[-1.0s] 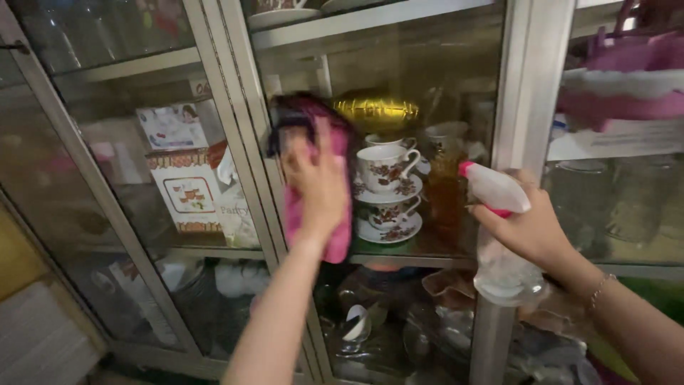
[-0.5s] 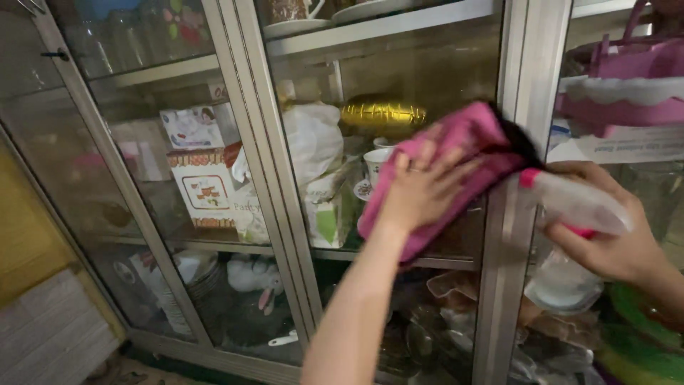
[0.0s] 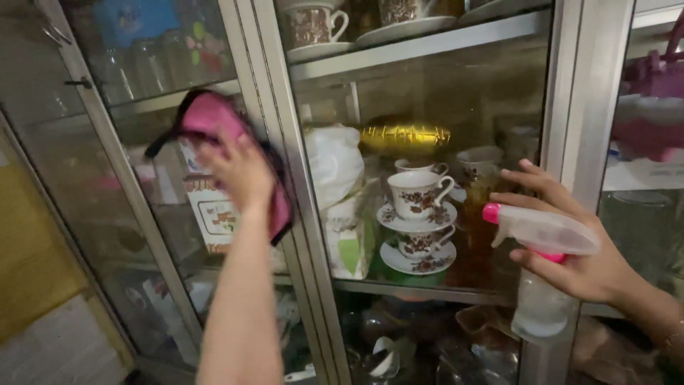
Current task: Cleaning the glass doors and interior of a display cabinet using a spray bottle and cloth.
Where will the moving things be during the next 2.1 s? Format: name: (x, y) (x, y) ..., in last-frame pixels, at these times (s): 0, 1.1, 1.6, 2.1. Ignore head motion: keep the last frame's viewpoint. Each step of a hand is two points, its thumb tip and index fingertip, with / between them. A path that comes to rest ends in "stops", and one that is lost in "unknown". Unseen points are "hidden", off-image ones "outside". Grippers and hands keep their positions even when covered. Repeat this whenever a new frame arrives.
pink cloth with black edging: (230, 160) (416, 201) (494, 176) (301, 216)
clear spray bottle with pink nozzle: (545, 265) outside hidden hidden
left hand: (244, 137)/(217, 122) (446, 177)/(440, 142) (524, 197)/(535, 159) (322, 201)/(302, 175)
right hand: (511, 253)/(496, 207) outside/(683, 202) unknown

